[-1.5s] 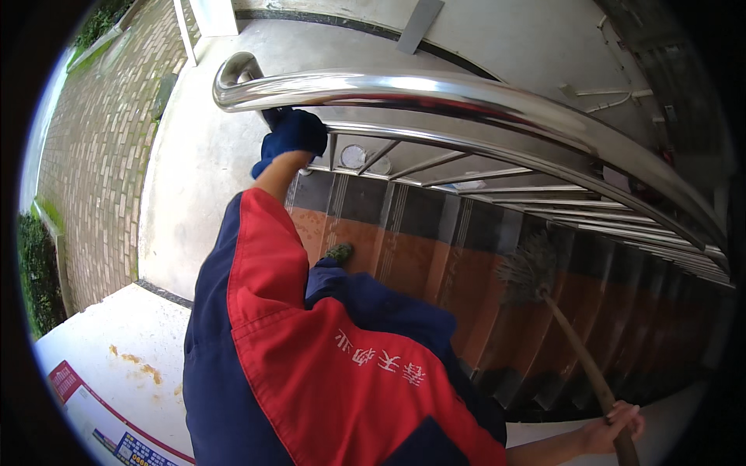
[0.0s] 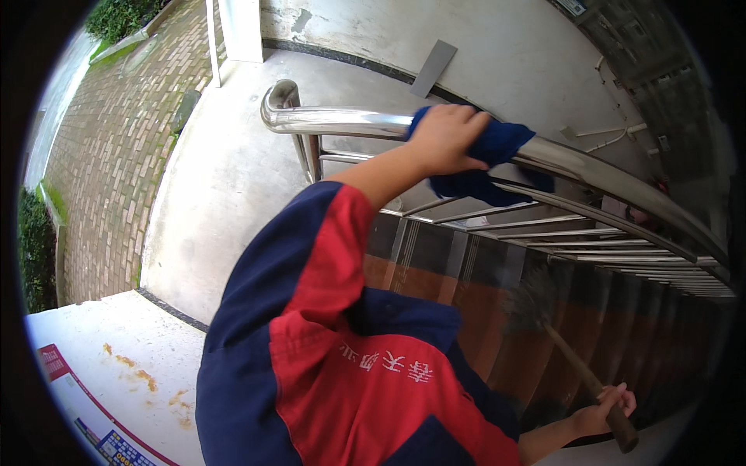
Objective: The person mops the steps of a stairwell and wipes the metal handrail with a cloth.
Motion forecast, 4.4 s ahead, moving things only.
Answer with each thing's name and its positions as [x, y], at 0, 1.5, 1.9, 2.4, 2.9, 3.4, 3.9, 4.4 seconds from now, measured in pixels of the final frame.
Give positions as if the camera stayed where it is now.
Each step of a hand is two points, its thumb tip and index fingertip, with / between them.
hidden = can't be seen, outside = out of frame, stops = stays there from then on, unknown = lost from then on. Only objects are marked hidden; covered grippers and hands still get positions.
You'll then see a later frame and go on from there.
wooden-handled string mop: [563, 347] [537, 444] [522, 458] outside [572, 406] [551, 438] outside [565, 401]
left hand: [489, 168]/[494, 119] [506, 341]/[520, 336] [509, 428]/[517, 429] outside [542, 382]/[548, 382] [521, 425]/[525, 424] outside [545, 367]/[550, 367]
right hand: [624, 385]/[618, 392] outside outside unknown

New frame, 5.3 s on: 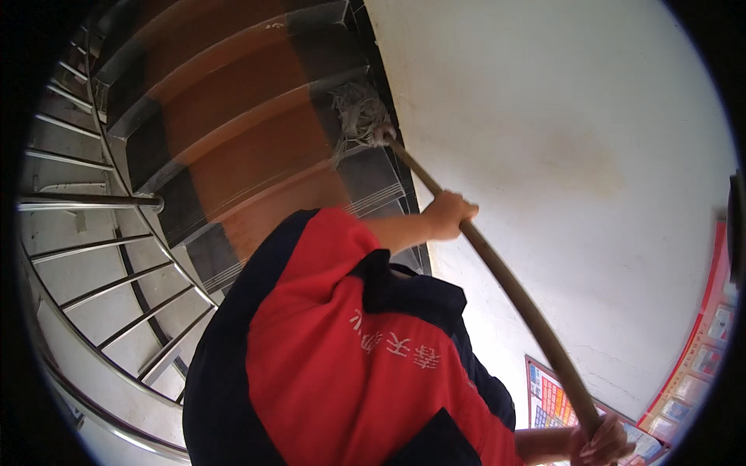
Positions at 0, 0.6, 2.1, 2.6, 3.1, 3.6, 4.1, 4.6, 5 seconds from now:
wooden-handled string mop: [474, 238] [503, 205] [341, 266] [293, 299] [474, 309] [422, 339] [306, 358] [437, 325] [484, 330]
left hand: [457, 221]/[465, 221] [479, 179]/[484, 177] [348, 257]/[345, 251] [273, 276]/[270, 273] [463, 281]/[467, 279] [413, 312]/[412, 311] [273, 311]/[268, 310] [431, 266]/[429, 269] [478, 294]/[482, 286]
right hand: outside/[608, 465] [626, 461]/[619, 456] [611, 351]/[603, 353] [466, 326]/[470, 320] [570, 438]/[567, 433] [566, 426]/[571, 420] [436, 424]/[450, 416] [522, 465]/[526, 458] [554, 460]/[553, 454]

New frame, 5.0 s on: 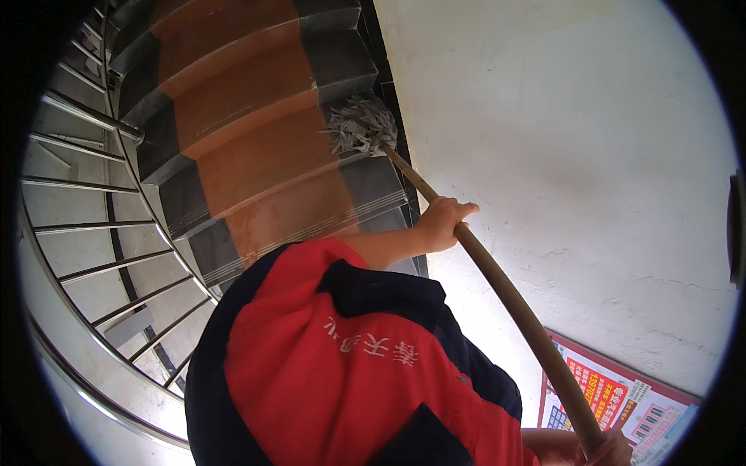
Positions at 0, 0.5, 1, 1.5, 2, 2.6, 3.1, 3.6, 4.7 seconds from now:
wooden-handled string mop: [473, 247] [496, 263] [409, 259] [310, 263] [292, 271] [338, 303] [458, 324] [324, 346] [447, 343]
left hand: [467, 222]/[474, 211] [479, 247]/[492, 243] [404, 247]/[406, 246] [307, 263]/[305, 251] [312, 261]/[310, 255] [338, 284]/[333, 284] [457, 294]/[462, 292] [329, 313]/[322, 305] [444, 309]/[448, 307]
right hand: outside outside/[605, 462] [617, 439]/[608, 425] [558, 325]/[559, 310] [546, 391]/[546, 387] [536, 374]/[534, 370] outside/[536, 465] [503, 442]/[504, 431] outside/[533, 465]

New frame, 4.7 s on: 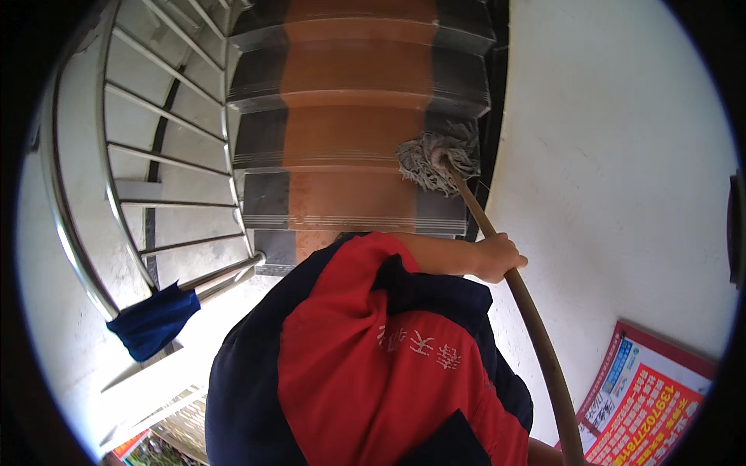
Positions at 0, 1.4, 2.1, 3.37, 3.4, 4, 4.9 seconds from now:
wooden-handled string mop: [518, 289] [565, 227] [310, 128] [524, 326] [528, 317] [526, 321] [399, 260]
left hand: [503, 270]/[509, 270] [540, 206]/[547, 204] [307, 113]/[306, 104] [510, 300]/[517, 301] [514, 293]/[522, 295] [506, 304]/[507, 306] [385, 252]/[389, 245]

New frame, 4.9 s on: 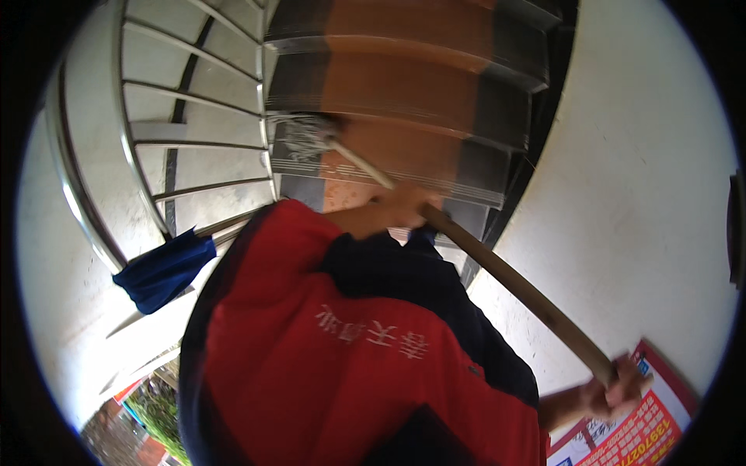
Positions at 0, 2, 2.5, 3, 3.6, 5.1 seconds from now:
wooden-handled string mop: [449, 228] [480, 335] [381, 315] [386, 274] [458, 320] [455, 348]
left hand: [426, 215]/[432, 208] [475, 324]/[478, 323] [366, 257]/[362, 254] [377, 257]/[372, 256] [468, 272]/[468, 274] [453, 321]/[456, 321]

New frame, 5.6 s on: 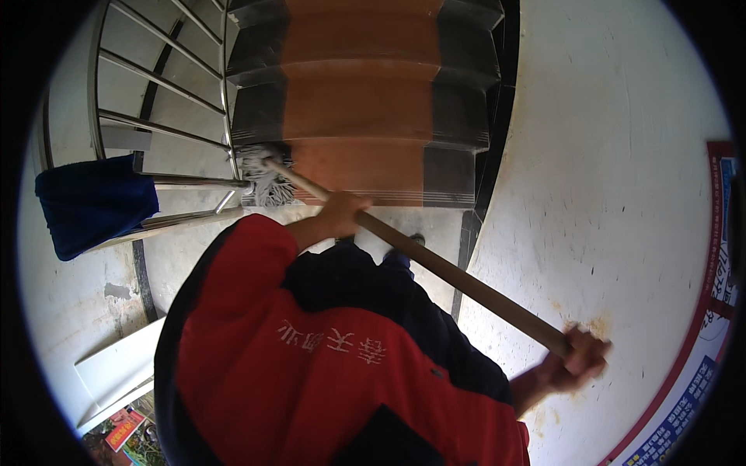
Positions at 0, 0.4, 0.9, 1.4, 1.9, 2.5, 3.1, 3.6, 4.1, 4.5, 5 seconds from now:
wooden-handled string mop: [394, 238] [397, 233] [321, 242] [511, 350] [445, 352] [355, 355] [499, 329] [362, 277] [441, 308] [519, 354] [519, 378]
left hand: [364, 217]/[362, 212] [405, 225]/[407, 221] [319, 206]/[315, 203] [497, 311]/[500, 313] [442, 317]/[442, 314] [342, 322]/[346, 314] [492, 299]/[495, 297] [359, 241]/[358, 237] [443, 262]/[438, 263] [513, 318]/[515, 319] [511, 345]/[517, 348]
right hand: [597, 365]/[586, 361] [607, 435]/[599, 428] [458, 388]/[469, 366] outside outside [548, 449]/[540, 447] outside [512, 418]/[515, 412] outside outside outside

